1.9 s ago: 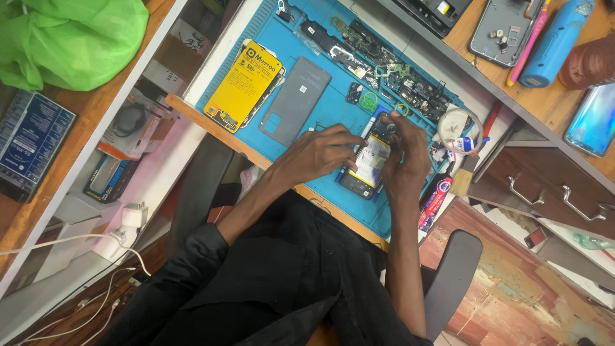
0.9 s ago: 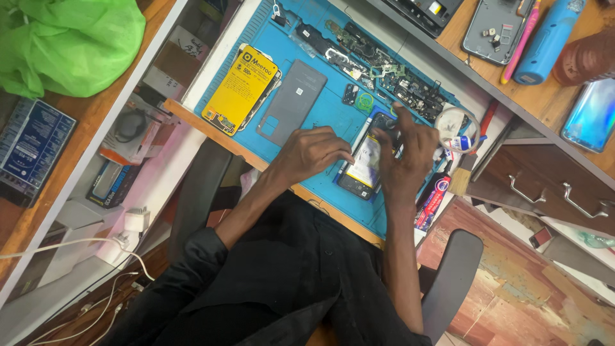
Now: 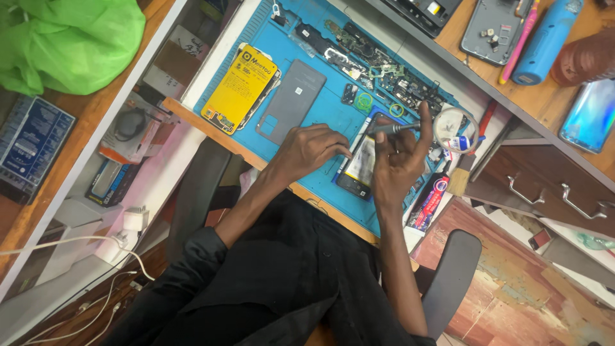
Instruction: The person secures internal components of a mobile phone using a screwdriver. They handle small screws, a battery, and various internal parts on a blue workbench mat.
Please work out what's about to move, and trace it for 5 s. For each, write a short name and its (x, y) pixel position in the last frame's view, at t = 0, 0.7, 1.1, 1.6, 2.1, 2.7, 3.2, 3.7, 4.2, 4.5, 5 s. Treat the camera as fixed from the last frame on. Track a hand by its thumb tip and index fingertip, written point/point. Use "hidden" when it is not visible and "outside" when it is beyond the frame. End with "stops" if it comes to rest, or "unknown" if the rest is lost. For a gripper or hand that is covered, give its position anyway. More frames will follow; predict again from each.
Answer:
silver precision screwdriver: (396, 129) (382, 142) (430, 133) (445, 135) (444, 135) (444, 134) (443, 134) (431, 134) (427, 132) (426, 132) (434, 134)
left hand: (346, 151)/(344, 146) (347, 152)/(345, 145) (349, 154)/(344, 148) (350, 152)/(344, 149) (351, 152)/(344, 149) (351, 153)/(344, 149) (351, 152)/(344, 150) (352, 156)/(347, 152) (351, 168)/(349, 164) stops
right hand: (380, 134)/(427, 108) (369, 145)/(419, 120) (412, 132)/(469, 120) (440, 131)/(491, 123) (438, 130)/(489, 123) (436, 134)/(490, 122) (436, 133)/(486, 120) (422, 139)/(444, 115) (425, 143)/(440, 118) (420, 141)/(436, 113) (422, 141)/(452, 116)

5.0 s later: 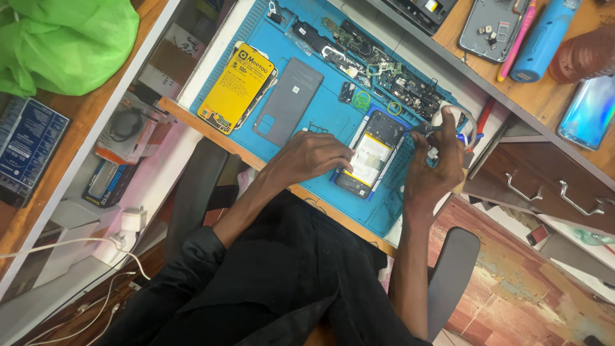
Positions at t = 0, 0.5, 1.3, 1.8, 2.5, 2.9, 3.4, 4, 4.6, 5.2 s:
silver precision screwdriver: (430, 130) (404, 143) (378, 155) (423, 130) (419, 126) (419, 126) (418, 126) (417, 125) (423, 125) (413, 124)
left hand: (348, 167)/(345, 162) (344, 177)/(336, 173) (343, 166)/(337, 159) stops
right hand: (419, 137)/(447, 111) (398, 143)/(443, 122) (366, 156)/(414, 132) (417, 128)/(463, 118) (410, 126)/(459, 113) (411, 127)/(458, 113) (410, 126)/(458, 113) (407, 128)/(456, 111) (411, 126)/(461, 110) (407, 129)/(451, 105)

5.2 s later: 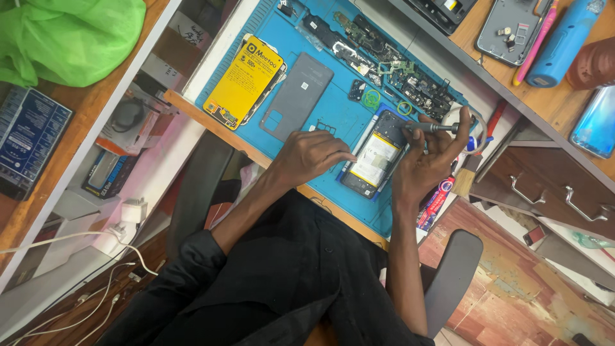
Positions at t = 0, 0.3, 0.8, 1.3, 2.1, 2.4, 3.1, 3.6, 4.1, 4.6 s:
silver precision screwdriver: (427, 127) (416, 127) (415, 124) (417, 127) (408, 123) (414, 124) (384, 149) stops
right hand: (419, 132)/(467, 110) (414, 135)/(438, 108) (415, 135)/(430, 110) (412, 133)/(427, 103) (409, 133)/(421, 106) (407, 127)/(437, 103) (373, 154)/(427, 129) stops

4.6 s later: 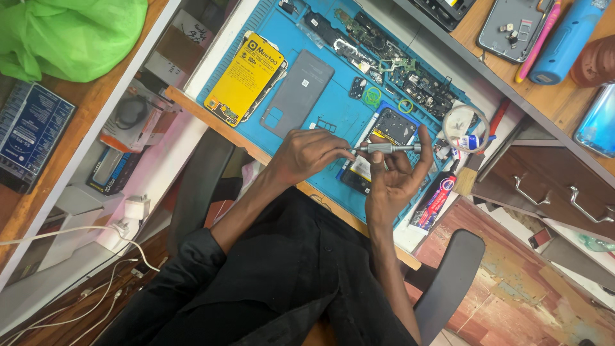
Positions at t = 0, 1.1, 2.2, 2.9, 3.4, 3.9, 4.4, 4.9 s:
silver precision screwdriver: (385, 148) (411, 185) (412, 186) (387, 190) (386, 199) (383, 198) (423, 193) (425, 199)
left hand: (348, 153)/(344, 149) (360, 202)/(356, 190) (360, 202)/(357, 187) (359, 202)/(356, 186) (356, 200)/(355, 190) (358, 195)/(354, 180) (379, 183)/(374, 180) (383, 183)/(379, 179)
right hand: (374, 152)/(425, 130) (407, 183)/(441, 170) (406, 184)/(447, 172) (388, 194)/(401, 181) (382, 209)/(381, 195) (383, 206)/(382, 188) (412, 199)/(465, 190) (416, 201)/(476, 202)

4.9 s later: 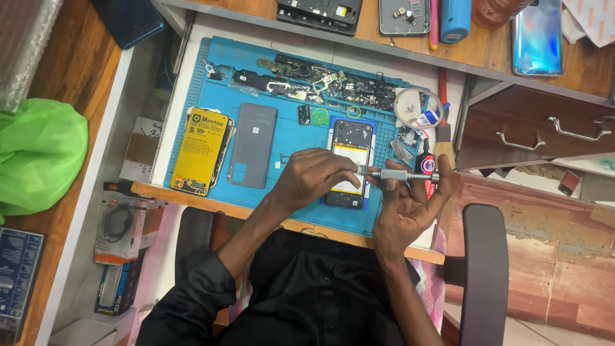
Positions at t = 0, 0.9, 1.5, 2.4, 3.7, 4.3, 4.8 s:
silver precision screwdriver: (398, 175) (408, 179) (389, 188) (389, 188) (373, 197) (372, 196) (366, 198)
left hand: (355, 178)/(351, 176) (353, 176)/(350, 173) (352, 190)/(345, 178) stops
right hand: (390, 180)/(442, 157) (398, 183)/(443, 160) (382, 195)/(409, 165) (378, 196)/(409, 163) (373, 206)/(375, 185) (371, 203)/(371, 181) (377, 203)/(367, 182)

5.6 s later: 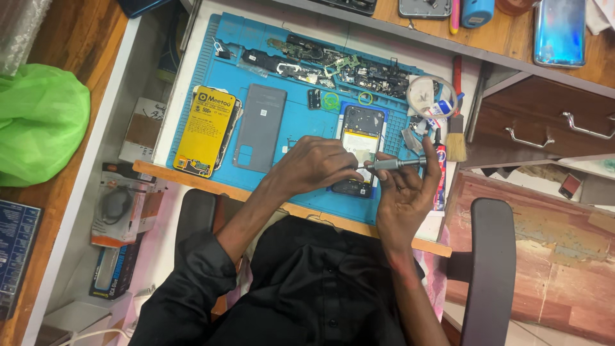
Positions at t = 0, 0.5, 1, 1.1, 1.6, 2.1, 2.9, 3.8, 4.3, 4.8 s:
silver precision screwdriver: (390, 164) (390, 166) (394, 167) (399, 169) (389, 183) (388, 183) (374, 190) (364, 190) (395, 178) (382, 165)
left hand: (359, 179)/(347, 167) (359, 177)/(347, 165) (357, 177)/(348, 166) (354, 173)/(346, 165) (342, 159)/(343, 158) (353, 168)/(340, 158) (352, 166)/(340, 159) (344, 170)/(334, 164) (345, 173)/(338, 165) (345, 173)/(343, 165)
right hand: (381, 169)/(427, 139) (378, 171)/(427, 141) (382, 172)/(433, 144) (385, 175)/(438, 147) (374, 193)/(415, 158) (374, 194)/(411, 157) (369, 199)/(370, 179) (367, 199)/(361, 182) (384, 185)/(427, 157) (371, 169)/(418, 142)

